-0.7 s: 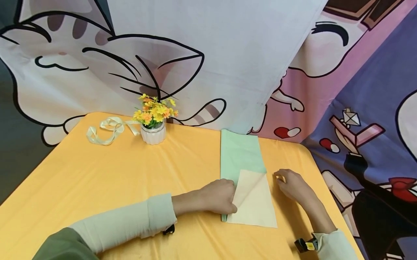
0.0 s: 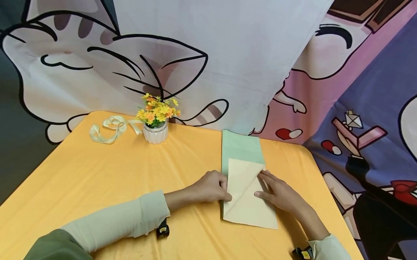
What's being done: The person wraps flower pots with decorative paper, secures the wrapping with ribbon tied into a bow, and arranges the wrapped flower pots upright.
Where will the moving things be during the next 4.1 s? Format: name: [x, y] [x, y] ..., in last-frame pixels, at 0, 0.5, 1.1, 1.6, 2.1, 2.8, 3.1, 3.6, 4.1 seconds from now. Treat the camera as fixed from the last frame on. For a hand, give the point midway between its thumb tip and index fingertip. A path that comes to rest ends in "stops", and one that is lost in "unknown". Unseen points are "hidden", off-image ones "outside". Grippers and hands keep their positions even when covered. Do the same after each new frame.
green and cream wrapping paper: [246, 177] [242, 178] [234, 176] [223, 174] [220, 173] [210, 172] stops
left hand: [225, 199] [222, 179] [208, 179] [190, 189] [176, 197] [164, 202] [162, 202] [155, 179] [149, 132]
right hand: [257, 183] [253, 185] [251, 185] [251, 185] [251, 185] [244, 182] [242, 181] [242, 182] [244, 189]

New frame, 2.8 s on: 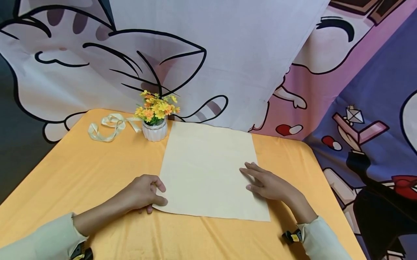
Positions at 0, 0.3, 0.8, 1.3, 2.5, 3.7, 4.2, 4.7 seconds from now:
white pot with yellow flowers: [156, 120] [156, 120] [156, 120] [156, 120] [156, 119] [155, 116] [163, 118] [175, 121]
left hand: [164, 200] [162, 200] [154, 177] [148, 130] [154, 125] [153, 123] [160, 125] [171, 127]
right hand: [244, 179] [242, 178] [242, 179] [244, 186] [251, 211] stops

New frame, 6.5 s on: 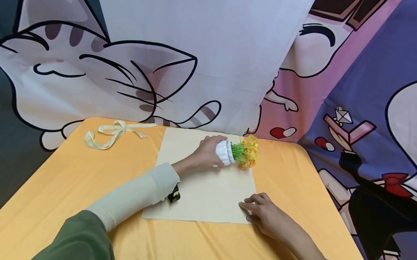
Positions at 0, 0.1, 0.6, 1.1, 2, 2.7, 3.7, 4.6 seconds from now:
white pot with yellow flowers: [235, 152] [236, 153] [245, 161] [246, 161] [247, 161] [247, 161] [242, 160] [240, 160]
left hand: [224, 153] [227, 153] [235, 159] [236, 158] [233, 160] [232, 159] [178, 155] [160, 155]
right hand: [244, 211] [244, 211] [244, 212] [244, 212] [244, 211] [243, 212] [237, 176] [235, 160]

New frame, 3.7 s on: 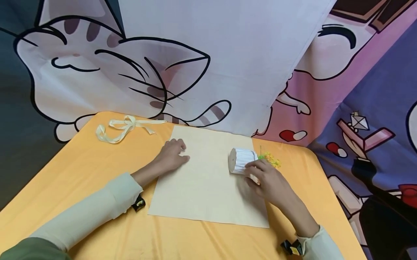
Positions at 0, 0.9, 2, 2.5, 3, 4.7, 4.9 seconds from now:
green and cream wrapping paper: [211, 175] [210, 175] hidden [220, 174] [229, 172] [252, 161] [252, 161]
left hand: [186, 153] [169, 152] unknown
right hand: [246, 177] [244, 161] stops

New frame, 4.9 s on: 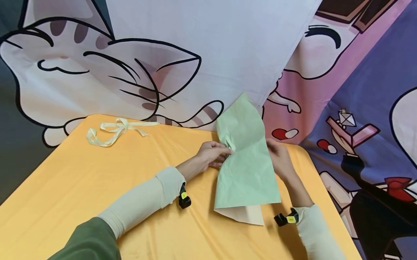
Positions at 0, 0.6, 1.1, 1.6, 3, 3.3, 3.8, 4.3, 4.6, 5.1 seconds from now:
green and cream wrapping paper: [245, 160] [249, 163] [248, 168] [248, 169] [243, 172] [243, 172] [245, 172] [244, 172] [245, 172] [244, 164]
left hand: [229, 150] [230, 150] [230, 150] [230, 150] [229, 148] [229, 146] [244, 142] [243, 147] [242, 150] [238, 148]
right hand: [262, 148] [272, 149] [274, 165] [267, 147] [231, 163] [231, 162] [231, 161] [234, 162] [241, 170] [244, 172]

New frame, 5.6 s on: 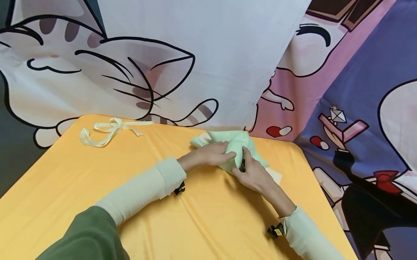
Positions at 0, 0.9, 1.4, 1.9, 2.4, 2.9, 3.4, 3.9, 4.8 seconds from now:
green and cream wrapping paper: [237, 152] [230, 152] [214, 149] [197, 148] [200, 148] [201, 149] stops
left hand: [232, 147] [224, 153] [207, 152] [190, 153] [192, 152] [194, 153] [192, 153] [188, 147] [183, 145]
right hand: [239, 156] [235, 156] [217, 154] [201, 152] [203, 152] [204, 144] [201, 141] [194, 150] [192, 149]

